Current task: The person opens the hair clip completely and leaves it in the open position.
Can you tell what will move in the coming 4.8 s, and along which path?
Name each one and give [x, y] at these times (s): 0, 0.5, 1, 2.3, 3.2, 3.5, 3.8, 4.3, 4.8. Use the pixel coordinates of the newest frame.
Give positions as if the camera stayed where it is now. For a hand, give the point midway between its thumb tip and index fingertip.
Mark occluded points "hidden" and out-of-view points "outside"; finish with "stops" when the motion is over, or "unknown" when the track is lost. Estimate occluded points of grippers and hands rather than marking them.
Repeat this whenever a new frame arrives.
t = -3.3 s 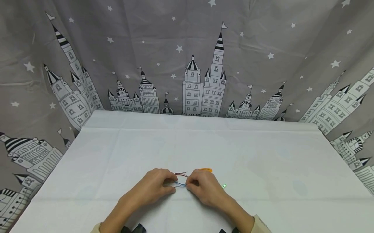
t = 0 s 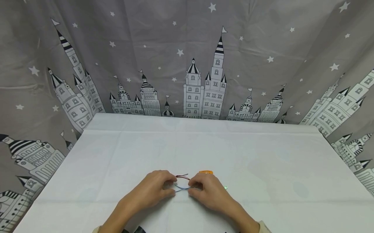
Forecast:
left hand: [169, 186] [176, 180] [181, 178] [196, 170] [195, 171] stops
right hand: [182, 188] [194, 181] [203, 178] [208, 169] [204, 172] stops

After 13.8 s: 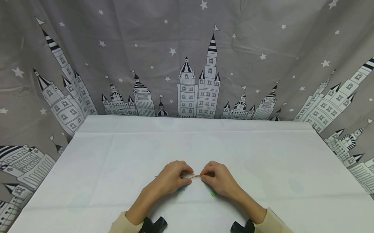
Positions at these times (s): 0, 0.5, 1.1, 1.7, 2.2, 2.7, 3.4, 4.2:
left hand: [185, 177] [185, 177] [185, 177] [186, 178] [186, 173] [198, 179] [206, 191] [206, 193]
right hand: [193, 177] [194, 178] [194, 177] [194, 177] [197, 177] [203, 182] [216, 185] [214, 188]

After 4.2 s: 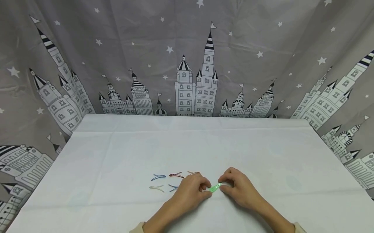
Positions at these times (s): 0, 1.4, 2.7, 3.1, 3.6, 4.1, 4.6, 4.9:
green snap hair clip: [215, 188] [215, 188] [210, 182] [201, 184] [197, 185] [195, 186] [196, 187] [197, 190]
left hand: [204, 190] [203, 190] [199, 183] [191, 185] [187, 189] [187, 190] [188, 191] [190, 193]
right hand: [212, 186] [212, 189] [205, 184] [197, 186] [193, 188] [191, 189] [191, 190] [192, 192]

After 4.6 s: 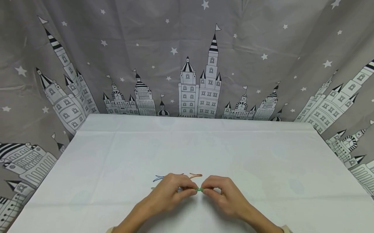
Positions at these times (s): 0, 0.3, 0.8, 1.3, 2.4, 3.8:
left hand: [191, 192] [192, 195] [192, 196] [188, 192] [185, 188] [183, 188]

